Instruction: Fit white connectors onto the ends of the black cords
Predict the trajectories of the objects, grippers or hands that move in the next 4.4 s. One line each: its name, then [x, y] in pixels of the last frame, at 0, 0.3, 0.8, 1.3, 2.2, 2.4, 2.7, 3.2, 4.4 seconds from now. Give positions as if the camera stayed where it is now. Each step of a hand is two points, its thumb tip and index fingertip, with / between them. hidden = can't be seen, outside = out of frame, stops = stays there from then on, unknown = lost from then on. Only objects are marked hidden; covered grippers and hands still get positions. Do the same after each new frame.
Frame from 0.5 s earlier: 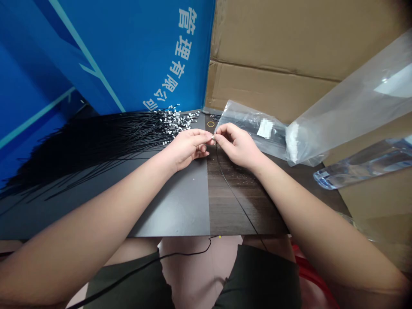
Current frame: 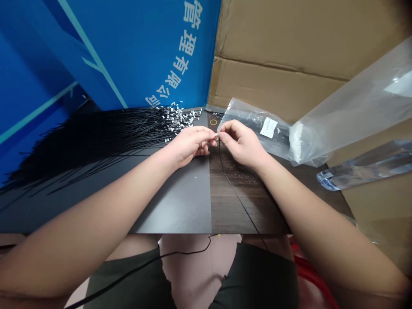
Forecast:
thin black cord: [236, 194] [237, 195] [229, 195] [230, 202] [228, 199] [221, 202] [223, 202] [223, 202] [227, 202]
small white connector: [216, 137] [217, 137] [212, 130] stops
left hand: [219, 136]/[215, 140] [218, 137]/[214, 140] [213, 132]/[209, 135] [215, 134]/[208, 137] [213, 132]/[211, 132] [213, 132]/[212, 132] [214, 133]/[212, 133] stops
right hand: [219, 135]/[221, 137] [218, 135]/[220, 137] [210, 140]/[215, 144] [210, 140]/[214, 143] [213, 135]/[216, 139] [213, 135]/[215, 139] [212, 137]/[214, 140] stops

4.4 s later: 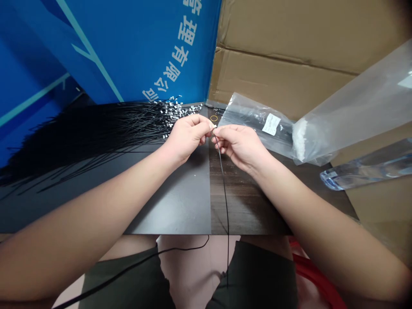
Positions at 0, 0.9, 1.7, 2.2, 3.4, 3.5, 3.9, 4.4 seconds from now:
thin black cord: [227, 202] [213, 210] [200, 215] [199, 215] [190, 216] [189, 215] stops
left hand: [212, 130]/[210, 131] [220, 130]/[211, 135] [214, 132]/[212, 138] [214, 132]/[212, 137] [214, 131]/[211, 137] [216, 131]/[213, 137] stops
right hand: [213, 135]/[214, 137] [221, 129]/[215, 132] stops

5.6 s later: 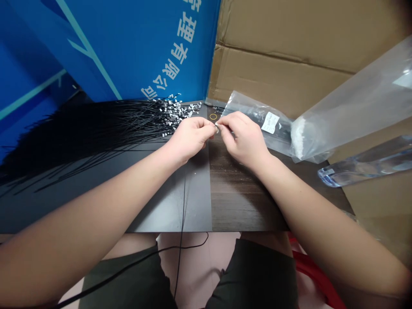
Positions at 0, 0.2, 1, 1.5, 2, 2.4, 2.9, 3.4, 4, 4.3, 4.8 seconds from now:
thin black cord: [183, 210] [184, 210] [183, 206] [185, 198] [183, 198] [184, 196] [184, 197] [185, 192] hidden hidden hidden
small white connector: [217, 129] [217, 129] [218, 129] [219, 127] [216, 127] [217, 127] [216, 127] [218, 138] hidden hidden hidden
left hand: [216, 131]/[212, 135] [217, 131]/[212, 136] [218, 130]/[212, 135] [220, 129]/[216, 133] [218, 129]/[212, 135] [218, 130]/[212, 136] [218, 131]/[212, 136] [223, 133]/[216, 141] [171, 105]/[174, 87] [232, 159]/[236, 162] [228, 151]/[234, 154]
right hand: [221, 127]/[216, 130] [221, 128]/[216, 130] [222, 127]/[217, 130] [223, 125]/[218, 128] [222, 127]/[217, 129] [222, 127]/[216, 130] [222, 127]/[214, 129] [232, 115]/[229, 118] [243, 113]/[237, 117] [220, 108]/[219, 111] [217, 116]/[219, 114]

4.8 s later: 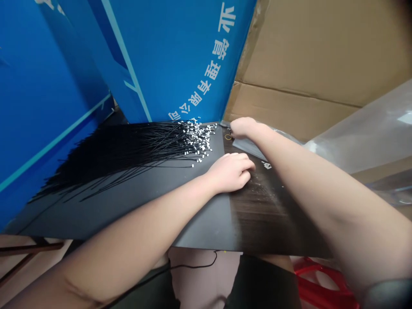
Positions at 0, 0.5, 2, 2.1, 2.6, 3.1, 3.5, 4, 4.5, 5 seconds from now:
thin black cord: hidden hidden [250, 105] [269, 105] [268, 145] [266, 187] [277, 211] [266, 212] [266, 212] [270, 212]
left hand: [247, 171]/[252, 174] [235, 159]/[243, 161] [214, 120]/[210, 114] [236, 126]/[223, 104] [279, 153]/[272, 164] [275, 171]/[288, 185] [288, 187]/[270, 196] [245, 139]/[235, 138] [240, 143]/[239, 142] [247, 144]/[246, 142]
right hand: [232, 136]/[234, 133] [260, 90]/[254, 94] [270, 61]/[283, 72] [287, 48]/[311, 60] [297, 67]/[279, 102] [255, 130]/[248, 136] [249, 137]/[242, 141] [234, 151]/[229, 157] [237, 149]/[233, 149] [242, 148]/[237, 147]

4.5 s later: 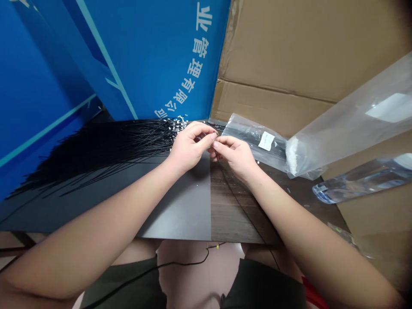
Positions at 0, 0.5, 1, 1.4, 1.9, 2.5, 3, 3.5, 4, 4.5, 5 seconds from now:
thin black cord: [239, 203] [241, 202] [243, 202] [250, 199] [253, 196] [243, 196] [243, 199] [243, 199] [242, 202] [257, 190] [254, 184]
left hand: [217, 137]/[216, 137] [221, 138]/[222, 137] [222, 139]/[222, 138] [224, 140]/[223, 135] [225, 140]/[221, 138] [225, 139]/[219, 138] [225, 139]/[219, 137] [222, 139]/[217, 136] [223, 141]/[217, 139] [238, 152]/[234, 156] [255, 163]/[250, 163]
right hand: [212, 143]/[212, 144] [214, 141]/[215, 142] [215, 140]/[216, 141] [224, 139]/[218, 140] [220, 141]/[216, 141] [215, 143]/[215, 146] [215, 142]/[216, 145] [215, 142]/[217, 145] [212, 144]/[215, 147] [258, 119]/[260, 123] [265, 106]/[259, 117]

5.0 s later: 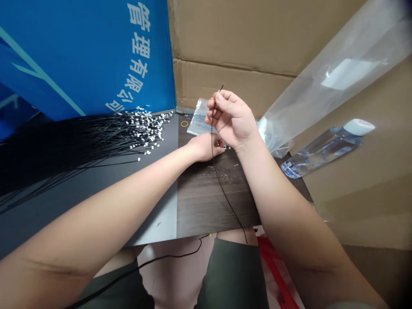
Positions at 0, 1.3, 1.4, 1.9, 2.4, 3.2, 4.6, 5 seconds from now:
thin black cord: [217, 174] [216, 173] [217, 175] [222, 187] [212, 184] [212, 188] [214, 187] [215, 188]
left hand: [224, 151]/[219, 152] [215, 145]/[215, 143] [210, 140]/[209, 140] [176, 137]/[172, 133] [175, 137]/[168, 134] [175, 131]/[173, 139] [173, 132]/[170, 138] [177, 134]/[170, 142]
right hand: [211, 87]/[214, 102] [208, 92]/[212, 101] [207, 93]/[212, 102] [170, 131]/[179, 134] [167, 135]/[177, 137] [173, 134]/[177, 135] [175, 136]/[175, 138] [173, 138]/[174, 139]

